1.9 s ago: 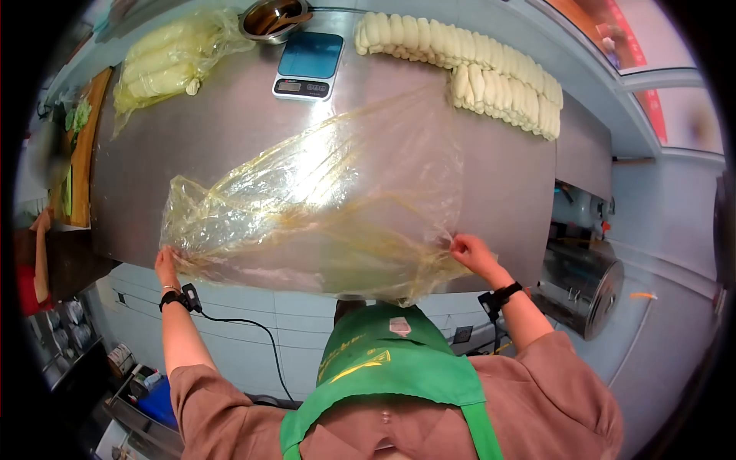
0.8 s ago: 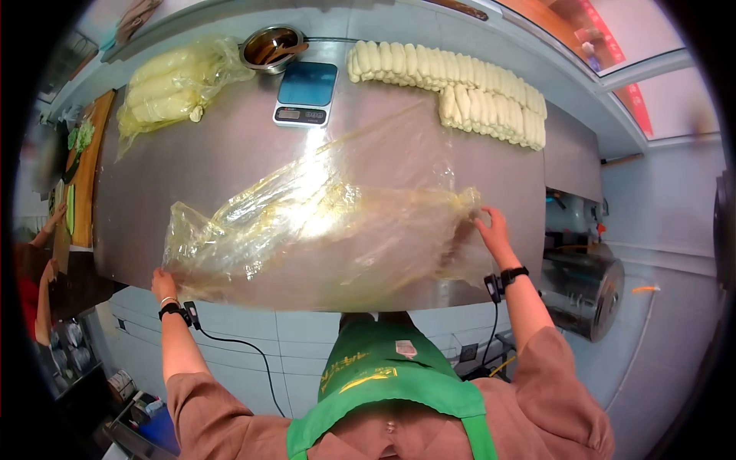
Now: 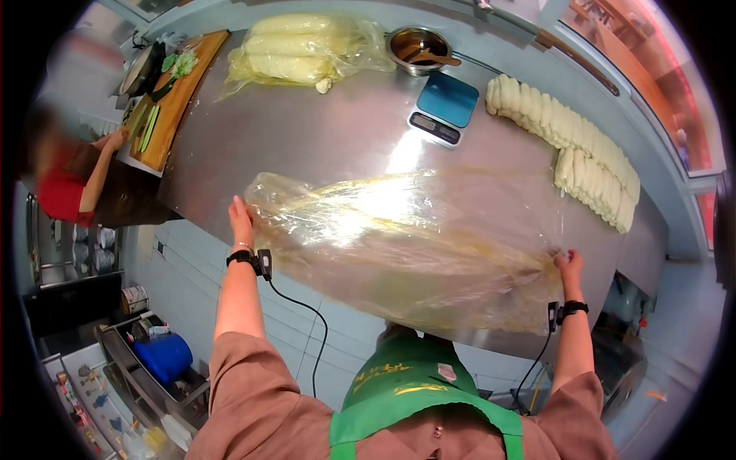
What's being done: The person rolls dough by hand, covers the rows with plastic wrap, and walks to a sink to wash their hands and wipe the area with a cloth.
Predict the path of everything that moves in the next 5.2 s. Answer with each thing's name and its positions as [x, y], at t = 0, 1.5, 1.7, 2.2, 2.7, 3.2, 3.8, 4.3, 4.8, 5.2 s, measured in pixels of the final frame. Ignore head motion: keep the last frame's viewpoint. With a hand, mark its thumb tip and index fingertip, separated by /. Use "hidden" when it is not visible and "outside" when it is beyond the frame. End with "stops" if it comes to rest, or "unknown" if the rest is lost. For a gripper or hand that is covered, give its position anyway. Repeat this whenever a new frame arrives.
translucent yellow plastic sheet: [408, 244] [383, 238] [385, 235] [407, 228] [396, 228] [430, 238] [450, 244] [588, 250] [652, 172] [587, 163]
left hand: [237, 195]/[241, 198] [264, 277]/[264, 280] [258, 272]/[258, 274] [267, 180]/[268, 185] [261, 162]/[273, 169] [280, 184]/[280, 188] [264, 169]/[273, 162] [351, 94]/[354, 57] [521, 29]/[512, 24] [467, 65]/[458, 67]
right hand: [560, 251]/[567, 247] [352, 139]/[356, 140] [349, 140]/[355, 139] [434, 171]/[432, 159] [484, 156]/[492, 148] [545, 258]/[549, 257] [563, 259]/[562, 259] [670, 258]/[672, 233] [694, 233]/[700, 212] [648, 220]/[647, 205]

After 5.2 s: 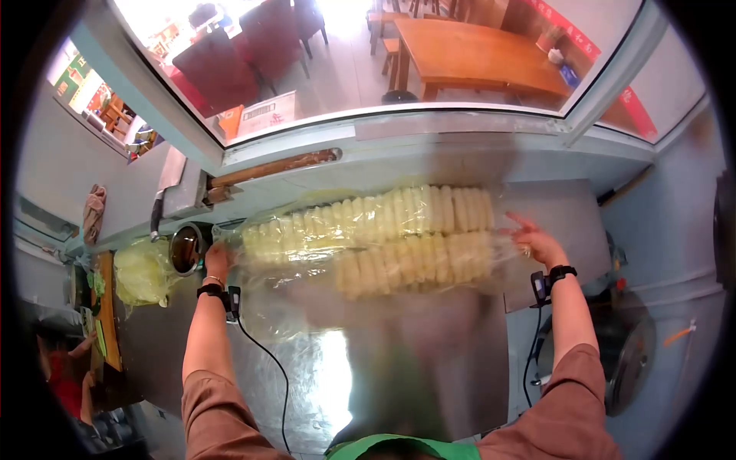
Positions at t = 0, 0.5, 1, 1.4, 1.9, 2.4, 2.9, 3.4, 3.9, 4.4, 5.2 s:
translucent yellow plastic sheet: [368, 253] [383, 247] [377, 249] [385, 245] [376, 249] [347, 250] [337, 252] [335, 255] [373, 252] [382, 246] [353, 257]
left hand: [221, 238]/[223, 237] [253, 216]/[249, 208] [253, 210]/[250, 214] [282, 207]/[279, 209] [268, 213]/[261, 212] [251, 222]/[247, 225] [245, 221]/[238, 224] [268, 213]/[272, 218] [273, 212]/[270, 220] [269, 208]/[269, 218] [238, 252]/[242, 250]
right hand: [516, 236]/[509, 214] [501, 189]/[499, 191] [513, 194]/[515, 191] [491, 179]/[495, 180] [495, 184]/[497, 183] [388, 190]/[381, 185] [297, 206]/[308, 208] [284, 215]/[297, 216] [383, 193]/[394, 194] [482, 180]/[482, 186] [503, 214]/[500, 215]

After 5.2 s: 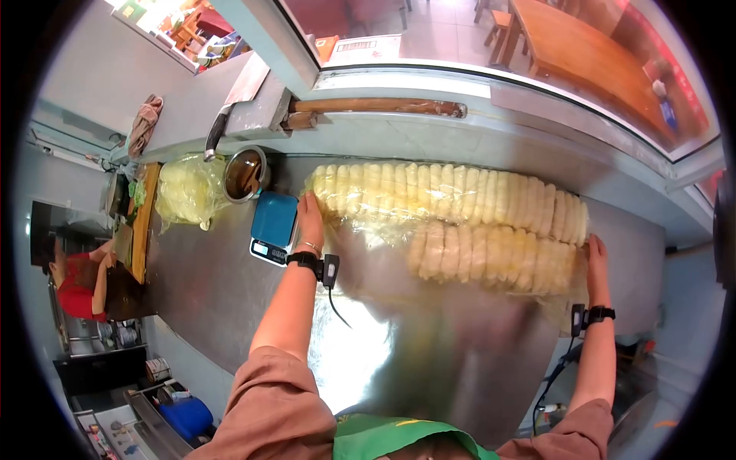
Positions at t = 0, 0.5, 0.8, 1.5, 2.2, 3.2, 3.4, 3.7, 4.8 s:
translucent yellow plastic sheet: [437, 230] [461, 240] [480, 246] [483, 241] [489, 244] [470, 239] stops
left hand: [307, 190]/[310, 188] [331, 245]/[319, 227] [357, 272]/[345, 247] [350, 264]/[339, 241] [332, 248]/[313, 229] [436, 302]/[449, 288] [456, 308]/[472, 294] [502, 273]/[514, 247] [429, 300]/[432, 284]
right hand: [593, 235]/[588, 234] [582, 288]/[588, 278] [613, 286]/[616, 289] [613, 236]/[622, 226] [595, 233]/[584, 228] [555, 312]/[556, 302] [562, 310]/[567, 296] [530, 265]/[535, 244] [538, 308]/[540, 295]

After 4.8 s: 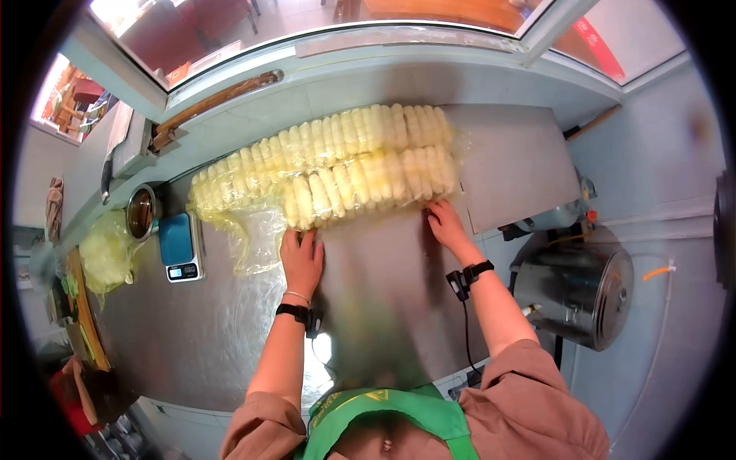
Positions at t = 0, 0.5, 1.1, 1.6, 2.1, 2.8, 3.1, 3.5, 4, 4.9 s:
translucent yellow plastic sheet: [331, 175] [304, 183] [286, 191] [286, 184] [247, 223] [247, 223] [247, 223] hidden hidden hidden
left hand: [318, 246]/[313, 229] [283, 262]/[272, 246] [249, 238]/[240, 221] [189, 184]/[195, 188] [245, 312]/[247, 302] outside outside outside outside outside
right hand: [433, 214]/[428, 202] [377, 246]/[368, 235] [290, 273]/[275, 262] [300, 291]/[287, 271] [299, 300]/[283, 279] [319, 354]/[318, 349] [296, 375]/[299, 376] [223, 418]/[228, 420] [216, 447]/[218, 448] [190, 413]/[192, 416]

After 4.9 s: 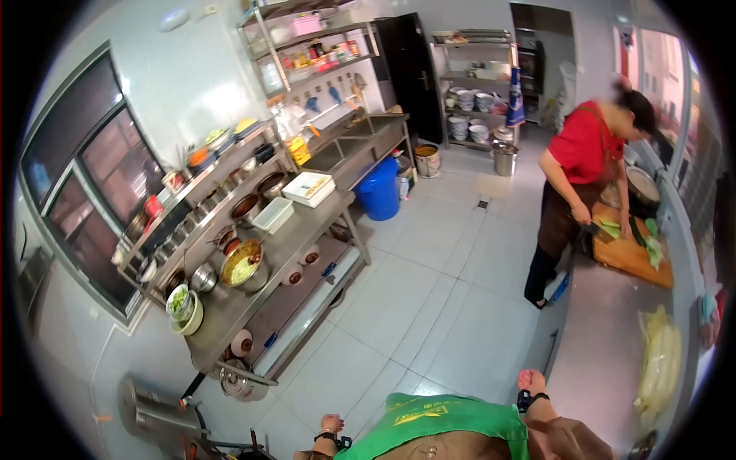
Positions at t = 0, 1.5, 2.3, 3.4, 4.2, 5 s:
left hand: [338, 412]/[340, 413] [353, 257]/[355, 259] [354, 161]/[361, 158] [323, 142]/[325, 141] [323, 155]/[326, 155] [322, 136]/[324, 138]
right hand: [528, 367]/[525, 368] [461, 220]/[447, 225] [427, 150]/[418, 152] [318, 120]/[320, 123] [319, 144]/[317, 147] [326, 146]/[326, 148]

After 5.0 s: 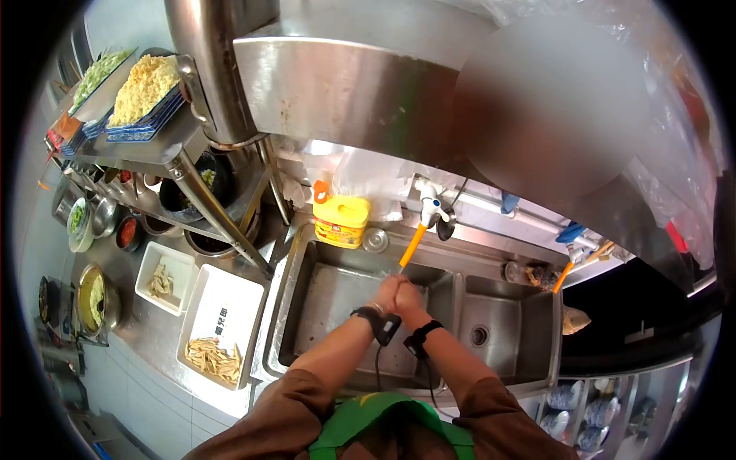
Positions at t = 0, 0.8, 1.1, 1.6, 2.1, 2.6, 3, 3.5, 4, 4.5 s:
blue cloth: [509, 202] [509, 202] [509, 202] [509, 202] [509, 202] [522, 183] [498, 260] [421, 327] [394, 355] [419, 330]
left hand: [410, 276]/[412, 281] [397, 264]/[413, 280] [402, 282]/[404, 282] [372, 301]/[367, 312] [363, 318]/[368, 314] [368, 321]/[374, 318] [409, 284]/[422, 269] [405, 307]/[416, 294] [364, 310]/[371, 293] [433, 344]/[413, 329]
right hand: [394, 288]/[393, 288] [391, 274]/[388, 275] [416, 283]/[415, 277] [421, 233]/[425, 229] [534, 227]/[541, 227] [535, 161]/[537, 155] [458, 234]/[450, 225] [405, 263]/[397, 254] [390, 361]/[360, 327] [387, 327]/[384, 317]

